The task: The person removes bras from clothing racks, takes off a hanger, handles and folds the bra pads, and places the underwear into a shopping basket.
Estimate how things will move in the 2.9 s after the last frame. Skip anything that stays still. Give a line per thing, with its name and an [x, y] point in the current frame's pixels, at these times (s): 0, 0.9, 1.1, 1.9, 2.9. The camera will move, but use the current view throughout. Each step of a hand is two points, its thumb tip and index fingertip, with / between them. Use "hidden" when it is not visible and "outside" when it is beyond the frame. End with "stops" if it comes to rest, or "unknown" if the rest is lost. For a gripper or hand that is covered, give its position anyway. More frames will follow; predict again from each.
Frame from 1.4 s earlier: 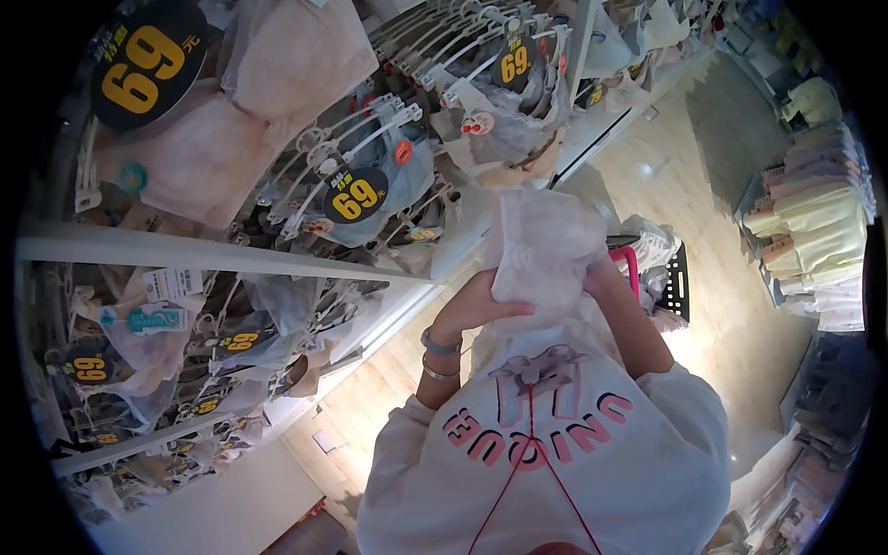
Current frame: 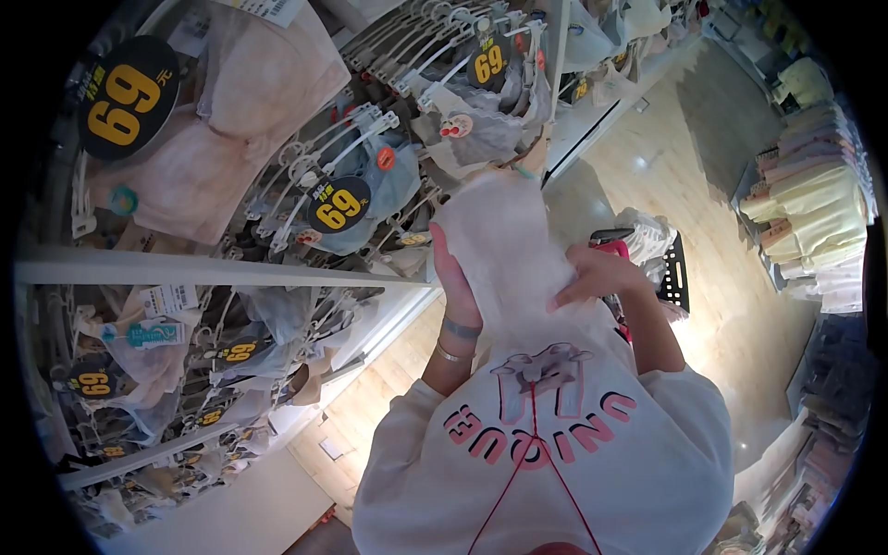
pale pink bra: [502, 253] [527, 261] [537, 272] [546, 272] [700, 274]
left hand: [432, 224]/[483, 203] [482, 329]/[531, 243] [492, 336]/[533, 247] [551, 318]/[550, 292] [636, 287]/[633, 266]
right hand: [552, 310]/[557, 294] [525, 274]/[508, 197] [523, 287]/[514, 209] [546, 296]/[549, 266] [711, 263]/[708, 280]

